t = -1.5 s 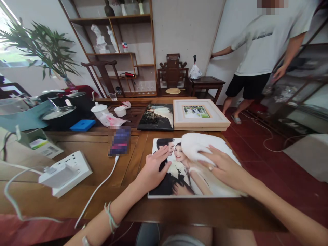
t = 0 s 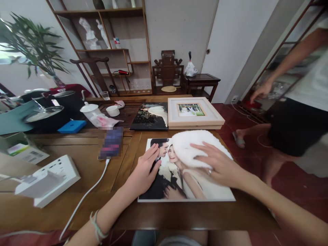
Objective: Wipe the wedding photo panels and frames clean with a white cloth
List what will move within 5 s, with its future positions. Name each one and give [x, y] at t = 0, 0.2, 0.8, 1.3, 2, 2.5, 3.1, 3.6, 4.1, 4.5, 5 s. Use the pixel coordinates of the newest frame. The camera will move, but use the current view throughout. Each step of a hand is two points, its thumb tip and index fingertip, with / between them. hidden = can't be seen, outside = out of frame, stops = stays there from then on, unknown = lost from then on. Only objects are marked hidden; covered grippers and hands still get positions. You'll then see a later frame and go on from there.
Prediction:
white fluffy cloth: [199, 149] [201, 143] [198, 167] [202, 194] [193, 163] [187, 149] [194, 194] [199, 151] [208, 176] [187, 142] [183, 141]
left hand: [160, 161]/[163, 149] [160, 160]/[161, 149] [160, 161]/[162, 149] [157, 158]/[161, 149] [156, 159]/[160, 149] [157, 158]/[162, 149] [156, 158]/[160, 149] [156, 156]/[158, 144] [162, 161]/[164, 151] [162, 162]/[168, 153] [162, 161]/[168, 157]
right hand: [201, 166]/[190, 162] [200, 160]/[189, 156] [206, 190]/[190, 185] [198, 219]/[181, 207] [186, 187]/[171, 177] [184, 169]/[171, 163] [193, 219]/[176, 215] [189, 167]/[178, 158] [211, 207]/[192, 198] [179, 147]/[173, 147] [178, 148]/[173, 145]

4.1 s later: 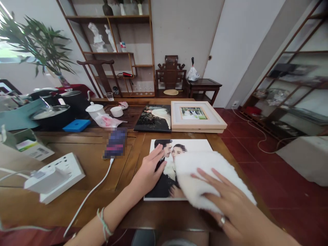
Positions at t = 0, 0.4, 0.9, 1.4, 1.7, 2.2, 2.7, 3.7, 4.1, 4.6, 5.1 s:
white fluffy cloth: [211, 178] [191, 143] [187, 143] [211, 198] [204, 156] [212, 187] [200, 145] [200, 144] [197, 188] [195, 146] [196, 171]
left hand: [166, 162]/[168, 152] [167, 163]/[173, 155] [167, 162]/[173, 158] [164, 160]/[165, 150] stops
right hand: [214, 209]/[196, 199] [183, 148]/[178, 148] [182, 149]/[177, 147] [219, 224]/[204, 228] [204, 174]/[194, 170] [212, 213]/[202, 210] [193, 159]/[186, 151] [195, 156]/[185, 152] [199, 216]/[185, 211] [188, 160]/[178, 156] [198, 199]/[183, 191]

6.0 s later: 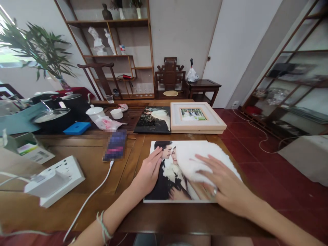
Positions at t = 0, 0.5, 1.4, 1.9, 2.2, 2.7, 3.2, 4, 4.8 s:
white fluffy cloth: [206, 165] [180, 157] [181, 145] [197, 145] [215, 166] [203, 149] [211, 198] [203, 168] [201, 151]
left hand: [161, 159]/[165, 152] [156, 154]/[159, 145] [168, 169]/[173, 159] [168, 168]/[171, 159] [165, 164]/[166, 152] [165, 165]/[166, 153] [163, 162]/[165, 151] stops
right hand: [202, 183]/[192, 176] [171, 176]/[164, 168] [174, 147]/[170, 152] [192, 150]/[186, 145] [212, 186]/[202, 181] [202, 162]/[194, 158] [211, 229]/[193, 221] [201, 196]/[185, 189] [194, 166]/[185, 161]

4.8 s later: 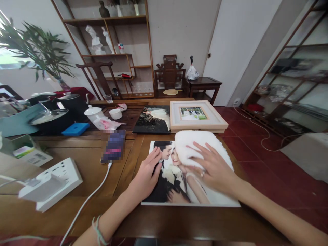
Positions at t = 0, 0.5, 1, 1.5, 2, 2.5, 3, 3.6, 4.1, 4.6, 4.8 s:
white fluffy cloth: [202, 152] [199, 168] [198, 191] [192, 146] [202, 195] [193, 164] [212, 177] [165, 145] [208, 146] [208, 182] [206, 151]
left hand: [161, 164]/[163, 153] [161, 164]/[165, 153] [161, 163]/[164, 152] [161, 163]/[165, 153] [160, 162]/[165, 152] [158, 158]/[162, 146] [167, 169]/[171, 156] [168, 169]/[174, 161] [167, 166]/[167, 155] [165, 165]/[164, 151] [165, 166]/[166, 152]
right hand: [194, 167]/[186, 162] [196, 191]/[183, 183] [193, 219]/[183, 215] [184, 160]/[175, 156] [207, 231]/[190, 216] [180, 188]/[173, 179] [205, 202]/[194, 191] [159, 150]/[160, 155] [206, 153]/[200, 152] [210, 215]/[197, 205] [203, 168]/[194, 161]

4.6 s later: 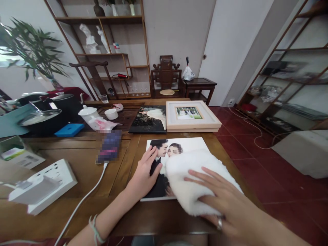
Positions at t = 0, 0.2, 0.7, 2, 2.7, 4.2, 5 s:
white fluffy cloth: [201, 179] [200, 150] [210, 197] [193, 146] [196, 168] [177, 176] [171, 144]
left hand: [160, 163]/[160, 150] [161, 165]/[162, 151] [160, 164]/[161, 151] [158, 163]/[161, 151] [158, 164]/[161, 152] [152, 159]/[156, 145] [163, 167]/[168, 159]
right hand: [203, 209]/[191, 201] [197, 165]/[189, 159] [226, 224]/[200, 217] [190, 159]/[181, 153] [193, 194]/[181, 183] [175, 210]/[160, 202] [165, 153]/[157, 153]

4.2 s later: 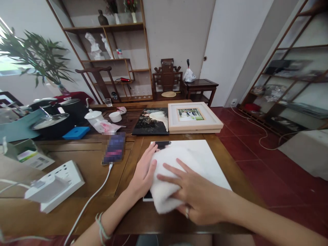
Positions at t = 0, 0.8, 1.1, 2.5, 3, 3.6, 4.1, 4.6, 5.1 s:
white fluffy cloth: [179, 176] [173, 145] [174, 144] [217, 186] [196, 148] [194, 199] [189, 144] [187, 197] [185, 148]
left hand: [155, 159]/[158, 146] [165, 167]/[170, 160] [165, 167]/[169, 159] [163, 166]/[162, 153] [162, 165]/[163, 154] [162, 165]/[164, 154] [161, 164]/[164, 153] [159, 162]/[163, 152] [157, 162]/[163, 151]
right hand: [178, 209]/[164, 201] [168, 154]/[160, 153] [171, 154]/[162, 154] [217, 217]/[201, 212] [194, 162]/[185, 157] [200, 230]/[185, 226] [183, 156]/[175, 151] [199, 230]/[181, 222] [177, 165]/[168, 160]

